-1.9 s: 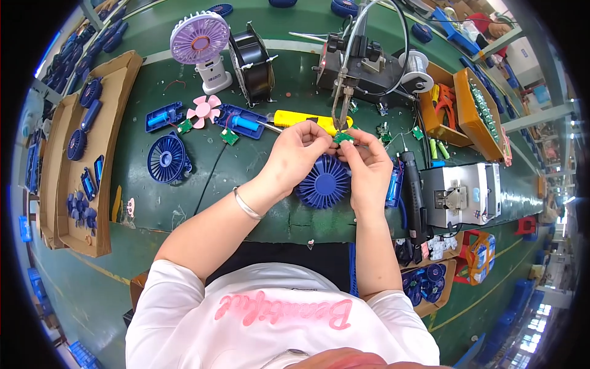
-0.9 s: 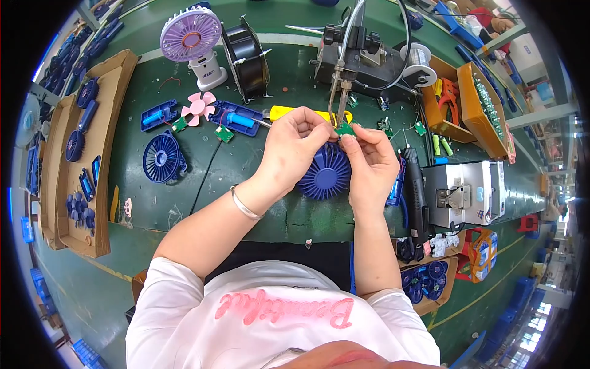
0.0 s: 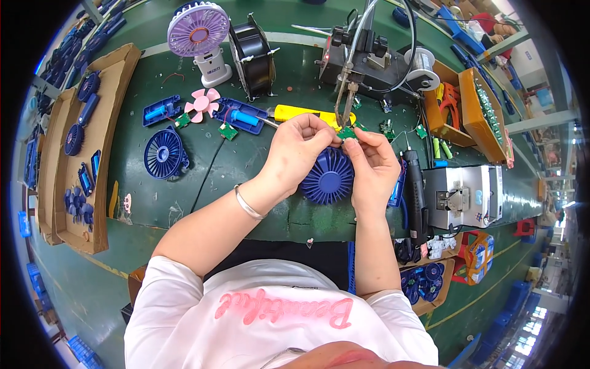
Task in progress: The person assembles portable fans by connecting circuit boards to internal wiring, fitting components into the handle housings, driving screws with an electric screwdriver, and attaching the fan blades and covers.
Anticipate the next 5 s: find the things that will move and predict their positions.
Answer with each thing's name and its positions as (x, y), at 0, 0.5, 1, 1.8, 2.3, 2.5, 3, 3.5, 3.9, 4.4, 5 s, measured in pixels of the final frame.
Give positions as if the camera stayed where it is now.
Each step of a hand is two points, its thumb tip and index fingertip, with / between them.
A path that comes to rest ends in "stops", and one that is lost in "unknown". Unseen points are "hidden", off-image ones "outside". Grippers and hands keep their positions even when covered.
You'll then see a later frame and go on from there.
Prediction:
blue round fan head: (327, 176) (328, 179) (329, 178) (329, 179) (322, 214) (320, 230) (320, 226) (322, 228) (325, 231) stops
small green circuit board: (347, 134) (346, 135) (347, 134) (346, 135) (341, 158) (351, 178) (349, 170) (351, 176) (359, 185) stops
blue handle housing with battery: (398, 185) (398, 185) (398, 185) (398, 185) (395, 183) (394, 182) (372, 201) (366, 218) (359, 223) (361, 215) (356, 219)
right hand: (348, 143)/(355, 132) (349, 144)/(354, 133) (349, 144)/(355, 133) (350, 144)/(355, 133) (355, 159)/(357, 142) (408, 166)/(414, 159) (383, 184)/(386, 176) (373, 189)/(371, 190) (365, 190)/(358, 193) (369, 187)/(363, 190) (364, 189)/(362, 192)

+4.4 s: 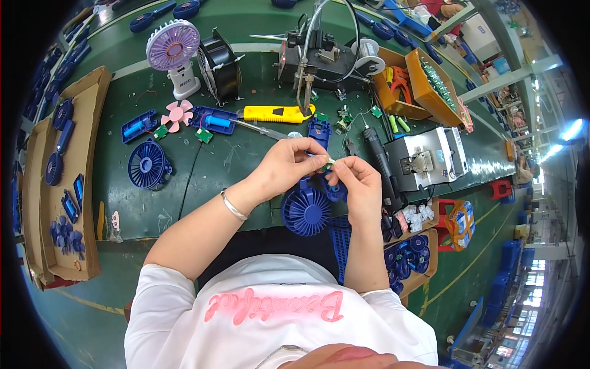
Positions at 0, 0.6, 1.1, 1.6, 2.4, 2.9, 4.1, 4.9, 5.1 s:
blue round fan head: (307, 211) (306, 214) (305, 215) (310, 223) (311, 225) (314, 224) (350, 169) (322, 150) (332, 162)
small green circuit board: (329, 163) (326, 163) (325, 171) (332, 177) (335, 186) (344, 187) (359, 209) (355, 185) (351, 184)
blue handle housing with battery: (335, 189) (331, 194) (331, 193) (338, 188) (342, 190) (343, 191) (336, 218) (347, 196) (340, 197)
left hand: (324, 162)/(325, 161) (324, 164)/(324, 164) (320, 172)/(325, 170) (328, 176)/(327, 168) (328, 186)/(328, 178) (330, 202)/(328, 175) (318, 173)/(339, 136) (317, 171)/(312, 124) (327, 184)/(320, 137)
right hand: (337, 164)/(332, 168) (332, 167)/(331, 171) (329, 171)/(331, 175) (335, 181)/(341, 175) (328, 193)/(340, 182) (343, 194)/(348, 181) (368, 189)/(350, 178) (340, 194)/(356, 177) (330, 188)/(348, 178)

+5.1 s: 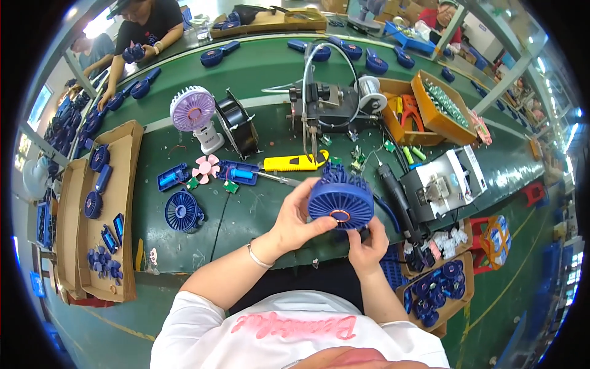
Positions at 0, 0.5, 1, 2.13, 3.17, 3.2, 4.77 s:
blue round fan head: (341, 203) (330, 197) (335, 210) (415, 206) (366, 198) (366, 198) (371, 184)
small green circuit board: (365, 220) (359, 218) hidden hidden (356, 249) (355, 250) (353, 228)
blue handle housing with battery: (353, 234) (340, 236) hidden (366, 229) (327, 243) (327, 243) (349, 237)
left hand: (336, 223)/(329, 181) (327, 220)/(317, 179) (331, 234)/(318, 188) (357, 230)/(364, 192) (347, 223)/(352, 230) (348, 224)/(352, 231) (359, 208)/(373, 212)
right hand: (347, 226)/(363, 214) (343, 226)/(359, 213) (346, 230)/(359, 220) (407, 218)/(410, 201) (372, 213)/(371, 203) (372, 215)/(370, 204) (365, 233)/(362, 226)

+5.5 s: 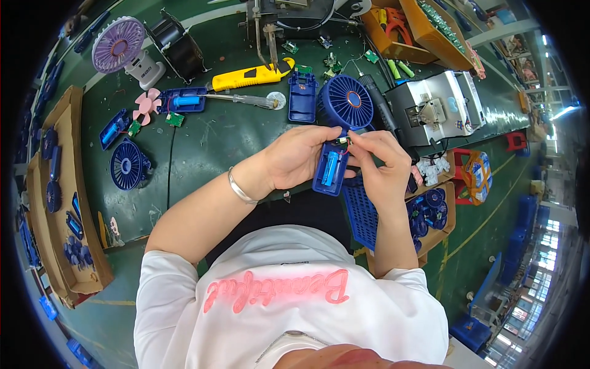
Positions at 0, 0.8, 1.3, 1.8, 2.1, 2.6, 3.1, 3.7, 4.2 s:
blue round fan head: (348, 102) (346, 97) (334, 88) (334, 88) (334, 86) (341, 89) (358, 94) (368, 94) (327, 60)
small green circuit board: (342, 141) (347, 135) (341, 131) (343, 131) (342, 131) (346, 133) (352, 137) (352, 145) (326, 114)
blue handle housing with battery: (331, 167) (337, 167) (334, 167) (337, 162) (337, 161) (339, 158) hidden hidden (317, 145)
blue handle cover: (301, 98) (301, 98) (301, 98) (301, 98) (301, 98) (301, 98) (301, 98) (301, 98) (389, 100)
left hand: (338, 128)/(357, 141) (333, 127)/(356, 138) (337, 125)/(356, 122) (339, 124)/(356, 123) (338, 125)/(355, 122) (342, 129)/(360, 122) (350, 143)/(354, 125) (353, 151)/(365, 132) (328, 112)/(348, 105)
right hand: (355, 146)/(353, 136) (355, 150)/(347, 137) (318, 163)/(323, 150) (342, 153)/(348, 149) (344, 150)/(351, 150) (346, 143)/(352, 145) (361, 132)/(365, 128) (349, 124)/(333, 98) (389, 116)/(387, 113)

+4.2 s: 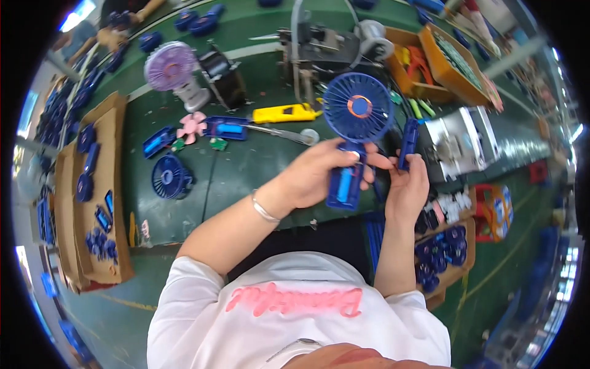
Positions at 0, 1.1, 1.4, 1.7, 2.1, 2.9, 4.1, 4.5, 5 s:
blue round fan head: (358, 108) (357, 120) (358, 121) (352, 118) (349, 119) (354, 123) (375, 126) (383, 134) (371, 133)
blue handle housing with battery: (346, 182) (351, 188) (352, 188) (353, 186) (347, 174) (349, 173) (351, 194) (348, 193) (345, 192)
blue handle cover: (407, 145) (395, 164) (396, 166) (399, 168) (377, 179) (362, 177) (371, 192) (372, 194) hidden
left hand: (357, 154)/(374, 148) (363, 179)/(372, 155) (362, 164)/(374, 157) (360, 158)/(371, 152) (363, 164)/(364, 143) (365, 167)/(366, 151) (369, 170)/(377, 161) (377, 184)/(383, 162) (365, 194)/(374, 171)
right hand: (411, 158)/(409, 155) (362, 174)/(388, 154) (360, 173)/(387, 154) (383, 173)/(389, 155) (358, 190)/(384, 162) (354, 189)/(371, 162) (371, 193)/(351, 196) (437, 193)/(409, 183) (448, 201)/(433, 182)

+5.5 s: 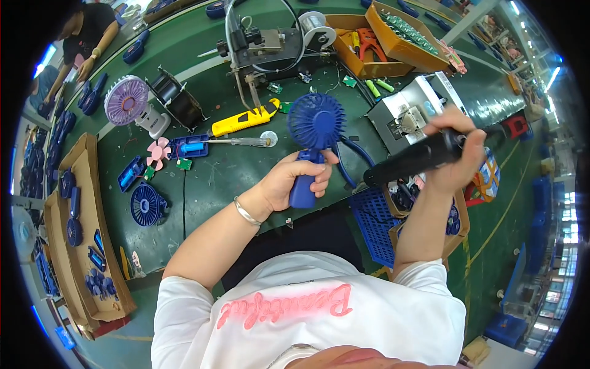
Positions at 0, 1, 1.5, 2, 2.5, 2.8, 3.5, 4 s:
black electric screwdriver: (426, 155) (446, 126) (381, 178) (371, 178) (374, 177) (438, 168) (440, 151) (404, 182)
left hand: (317, 169)/(333, 160) (326, 166)/(332, 162) (328, 167)/(335, 164) stops
right hand: (483, 134)/(440, 119) (499, 131)/(452, 101) (456, 228)/(396, 153) (442, 228)/(380, 156) (445, 222)/(383, 161) (498, 217)/(455, 141) (496, 164)/(446, 127) (472, 238)/(427, 156)

